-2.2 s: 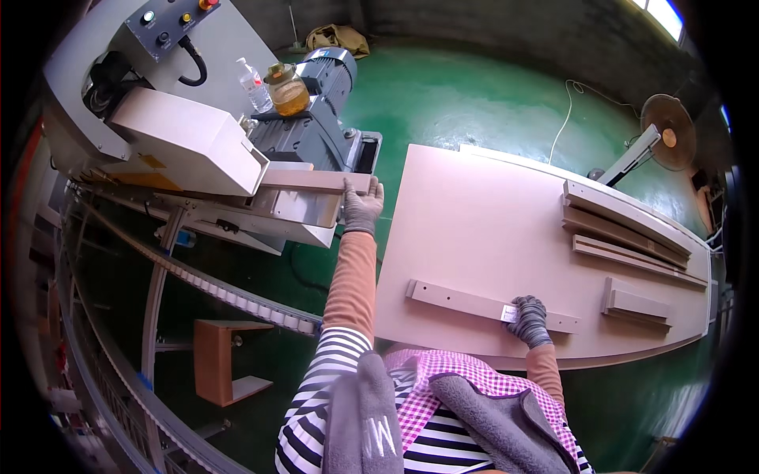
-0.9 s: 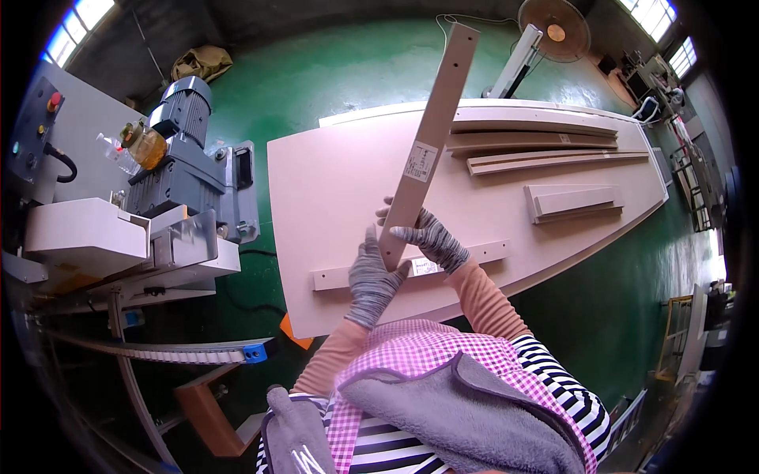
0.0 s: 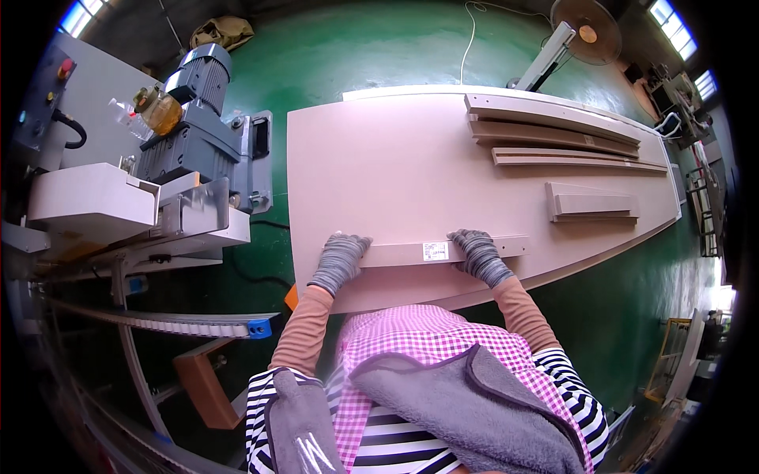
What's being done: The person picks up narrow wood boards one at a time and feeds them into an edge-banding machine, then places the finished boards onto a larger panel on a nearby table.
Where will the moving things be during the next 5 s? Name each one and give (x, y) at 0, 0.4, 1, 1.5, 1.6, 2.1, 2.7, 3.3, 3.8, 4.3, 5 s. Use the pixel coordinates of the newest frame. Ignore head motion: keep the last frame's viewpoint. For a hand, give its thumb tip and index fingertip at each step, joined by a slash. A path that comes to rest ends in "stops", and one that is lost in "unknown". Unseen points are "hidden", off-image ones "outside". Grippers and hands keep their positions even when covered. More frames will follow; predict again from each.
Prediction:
narrow wood board: hidden hidden (175, 199) (199, 188) (201, 187) (311, 173) (454, 208) (423, 248) stops
left hand: (362, 269)/(366, 242) (363, 266)/(366, 245) (362, 265)/(365, 238) (216, 186)/(238, 172) (218, 178)/(235, 167) (373, 185)/(368, 183) (338, 249)/(345, 217) (370, 269)/(368, 228) (365, 259)/(367, 240) (365, 254)/(368, 241) (231, 190)/(256, 182)
right hand: (457, 264)/(453, 237) (462, 261)/(457, 238) (461, 262)/(458, 237) (457, 262)/(455, 236) (457, 262)/(455, 236) (412, 232)/(420, 188) (464, 222)/(462, 185) (465, 265)/(469, 233) (471, 262)/(472, 237) (474, 260)/(474, 235) (462, 246)/(475, 208)

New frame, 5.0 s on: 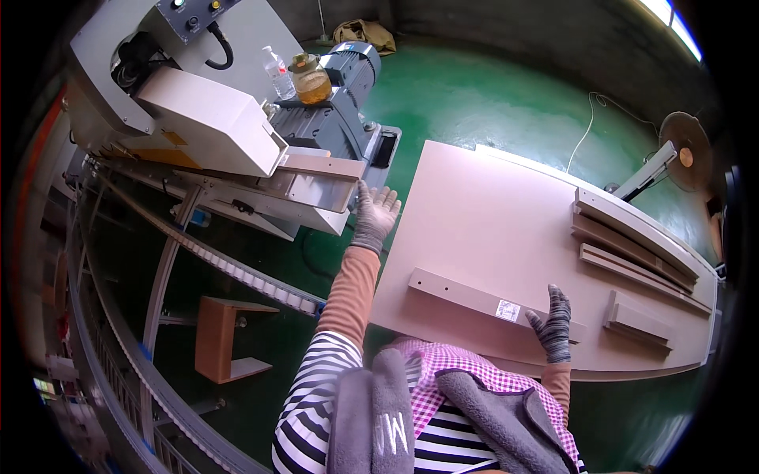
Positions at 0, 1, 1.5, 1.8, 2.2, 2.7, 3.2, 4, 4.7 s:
narrow wood board: (320, 165) (492, 209) (502, 308) (496, 306) stops
narrow wood board: hidden hidden hidden hidden hidden hidden (279, 167) (317, 165) (482, 251)
left hand: (359, 182)/(378, 187) (523, 296)/(537, 294) (474, 328)/(481, 304) (452, 303)/(464, 274) (450, 304)/(461, 279) (455, 279)/(449, 239) (388, 229)/(369, 199) (367, 190)/(359, 155) (519, 291)/(519, 286)
right hand: (529, 317)/(553, 288) (504, 270)/(526, 229) (522, 330)/(524, 305) stops

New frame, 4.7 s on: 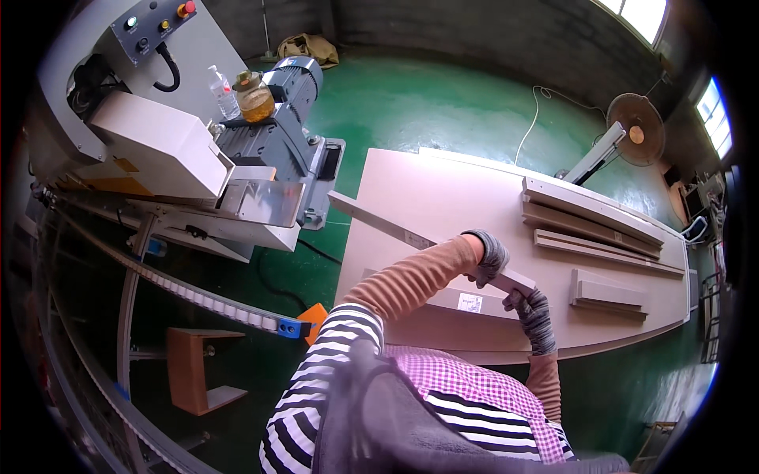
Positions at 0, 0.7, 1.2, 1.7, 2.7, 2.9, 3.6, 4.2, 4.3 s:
narrow wood board: (436, 248) (477, 293) (467, 301) (464, 301) stops
narrow wood board: hidden hidden hidden hidden (245, 183) (245, 183) (287, 181) (417, 235) (423, 236)
left hand: (480, 282)/(479, 278) (439, 296)/(450, 266) (433, 312)/(444, 276) (433, 305)/(444, 284) (349, 243)/(338, 212) (319, 231)/(304, 196) (330, 197)/(324, 174) (476, 293)/(465, 284) (469, 288)/(460, 276)
right hand: (514, 293)/(512, 287) (564, 319)/(552, 328) (518, 317)/(543, 296) (503, 320)/(509, 301) (492, 324)/(497, 286) (491, 320)/(496, 288) (491, 321)/(496, 291) (492, 302)/(505, 278) (496, 304)/(507, 285)

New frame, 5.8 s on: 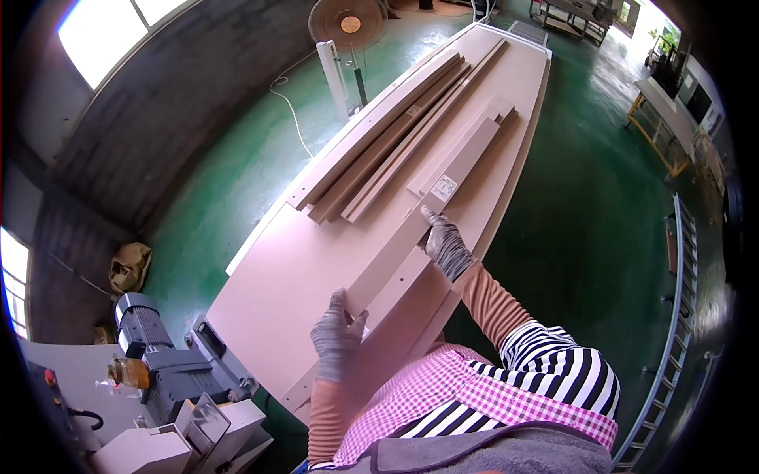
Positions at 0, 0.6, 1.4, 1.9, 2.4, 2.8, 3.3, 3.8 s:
stack of narrow wood boards: (374, 329) (374, 329) (374, 329) (364, 337) (388, 348) (414, 355) (487, 252) (604, 186)
narrow wood board: (372, 315) (372, 315) (372, 315) (360, 328) (384, 342) (412, 350) (480, 252) (601, 191)
narrow wood board: (425, 213) (450, 169) (453, 155) stops
left hand: (364, 317)/(340, 292) (415, 247)/(393, 224) (366, 377)/(377, 370) (375, 340)/(380, 331) (403, 355)/(406, 349) (426, 365)/(411, 356) (535, 280)/(498, 258) (615, 198)/(591, 182)
right hand: (427, 204)/(422, 203) (436, 186)/(436, 193) (383, 290)/(354, 270) (396, 317)/(376, 313) (428, 366)/(409, 348) (464, 372)/(438, 355) (548, 299)/(512, 260) (618, 168)/(599, 174)

